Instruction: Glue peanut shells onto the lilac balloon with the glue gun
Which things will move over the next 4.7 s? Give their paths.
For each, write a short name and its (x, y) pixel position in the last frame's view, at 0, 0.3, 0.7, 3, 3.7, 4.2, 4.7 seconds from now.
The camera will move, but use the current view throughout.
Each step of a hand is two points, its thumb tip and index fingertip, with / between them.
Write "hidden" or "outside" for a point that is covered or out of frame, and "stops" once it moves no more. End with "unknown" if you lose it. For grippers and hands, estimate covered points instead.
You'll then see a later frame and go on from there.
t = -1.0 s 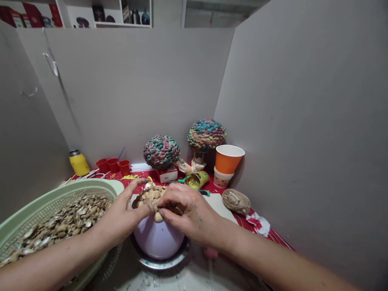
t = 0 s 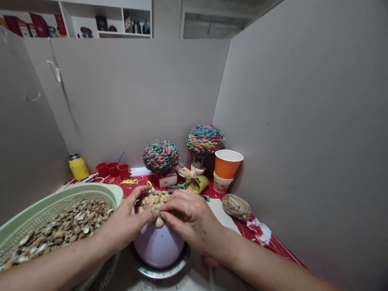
pink glue gun: (212, 263) (212, 263) (212, 263) (212, 263) (209, 249) (208, 253) (241, 230)
crumpled white tissue: hidden hidden hidden (218, 224) (218, 224) (218, 224) (222, 214)
right hand: (161, 211)/(161, 218) (161, 213)/(161, 221) (166, 208)/(163, 215) outside (232, 269)/(207, 240) (228, 261)/(200, 232) (249, 252)/(236, 212)

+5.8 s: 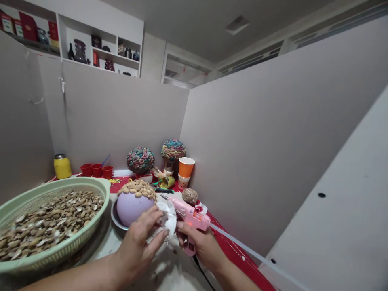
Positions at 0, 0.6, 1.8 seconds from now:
pink glue gun: (191, 217) (194, 235) (232, 212)
crumpled white tissue: (168, 217) (179, 229) (175, 197)
left hand: (162, 232)/(166, 216) (176, 238)/(181, 235) (188, 218)/(186, 209)
right hand: (178, 222)/(179, 237) (182, 246)/(181, 260) (220, 215)/(208, 206)

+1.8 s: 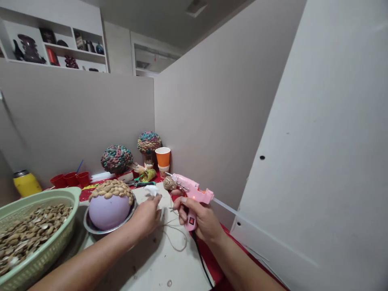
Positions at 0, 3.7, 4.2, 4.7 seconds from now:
peanut shell: hidden hidden outside (121, 222)
left hand: (164, 208)/(162, 199) outside (9, 239)/(1, 241) (123, 222)/(120, 227)

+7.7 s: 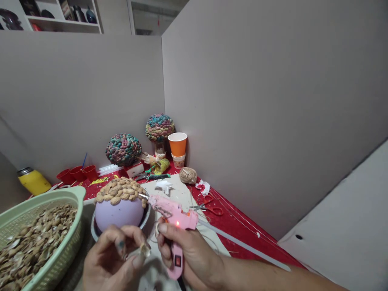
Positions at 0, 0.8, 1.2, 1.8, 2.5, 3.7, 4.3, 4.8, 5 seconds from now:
pink glue gun: (174, 216) (180, 191) (180, 189) (182, 188) (179, 226) (179, 235) stops
peanut shell: (145, 250) (152, 255) (153, 254) (154, 251) (136, 222) stops
left hand: (145, 254)/(125, 256) (146, 258)/(140, 244) (150, 264)/(144, 248) (153, 257)/(149, 252) (134, 221)/(131, 221) (137, 221)/(131, 216) (137, 220)/(128, 223) stops
right hand: (160, 226)/(158, 236) (164, 194)/(167, 191) (164, 194)/(168, 191) (169, 189)/(168, 197) (163, 240)/(175, 243) (163, 247)/(178, 243) (164, 245)/(177, 242) (164, 241)/(178, 242) (164, 242)/(178, 242)

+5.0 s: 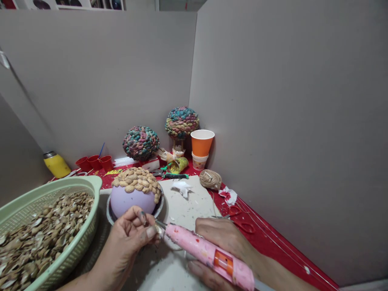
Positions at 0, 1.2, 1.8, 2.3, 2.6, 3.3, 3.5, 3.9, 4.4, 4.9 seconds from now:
peanut shell: (158, 230) (155, 223) (153, 219) (152, 218) (152, 217) (157, 227) (157, 226) (156, 223) (155, 220) (153, 219)
left hand: (157, 227)/(146, 225) (154, 223)/(142, 219) (152, 220)/(141, 217) (150, 218)/(141, 214) (150, 219)/(141, 214) (156, 227)/(144, 220) (156, 224)/(145, 218) (155, 223)/(144, 217) (153, 220)/(143, 216) (153, 219)/(143, 215)
right hand: (191, 261)/(205, 262) (189, 258)/(202, 262) (189, 258)/(206, 264) (188, 257)/(204, 262) (189, 259)/(207, 265) (188, 258)/(208, 267) (187, 257)/(211, 268) (187, 258)/(210, 267) (187, 259)/(206, 263) (185, 261)/(205, 262)

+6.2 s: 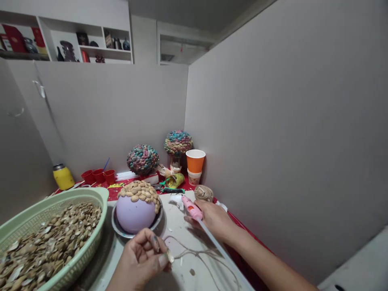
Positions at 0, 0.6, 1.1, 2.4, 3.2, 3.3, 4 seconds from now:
pink glue gun: (192, 209) (191, 222) (191, 222) (191, 222) (191, 222) (191, 222) hidden
peanut shell: (170, 257) (121, 244) (136, 220) (141, 205) stops
lilac balloon partly covered with shells: (137, 209) (137, 209) (138, 209) (135, 212) (136, 213) (138, 213) (144, 214)
left hand: (168, 257)/(157, 253) (117, 245)/(108, 250) (127, 229)/(135, 228) (138, 218)/(145, 210) (130, 230)/(134, 217) (127, 218)/(129, 201) (131, 198)/(133, 189)
right hand: (190, 216)/(198, 216) (176, 200)/(177, 197) (136, 184)/(133, 179) (134, 187)/(132, 182) (134, 187)/(133, 183) (135, 186)/(133, 183) (147, 209)/(143, 213)

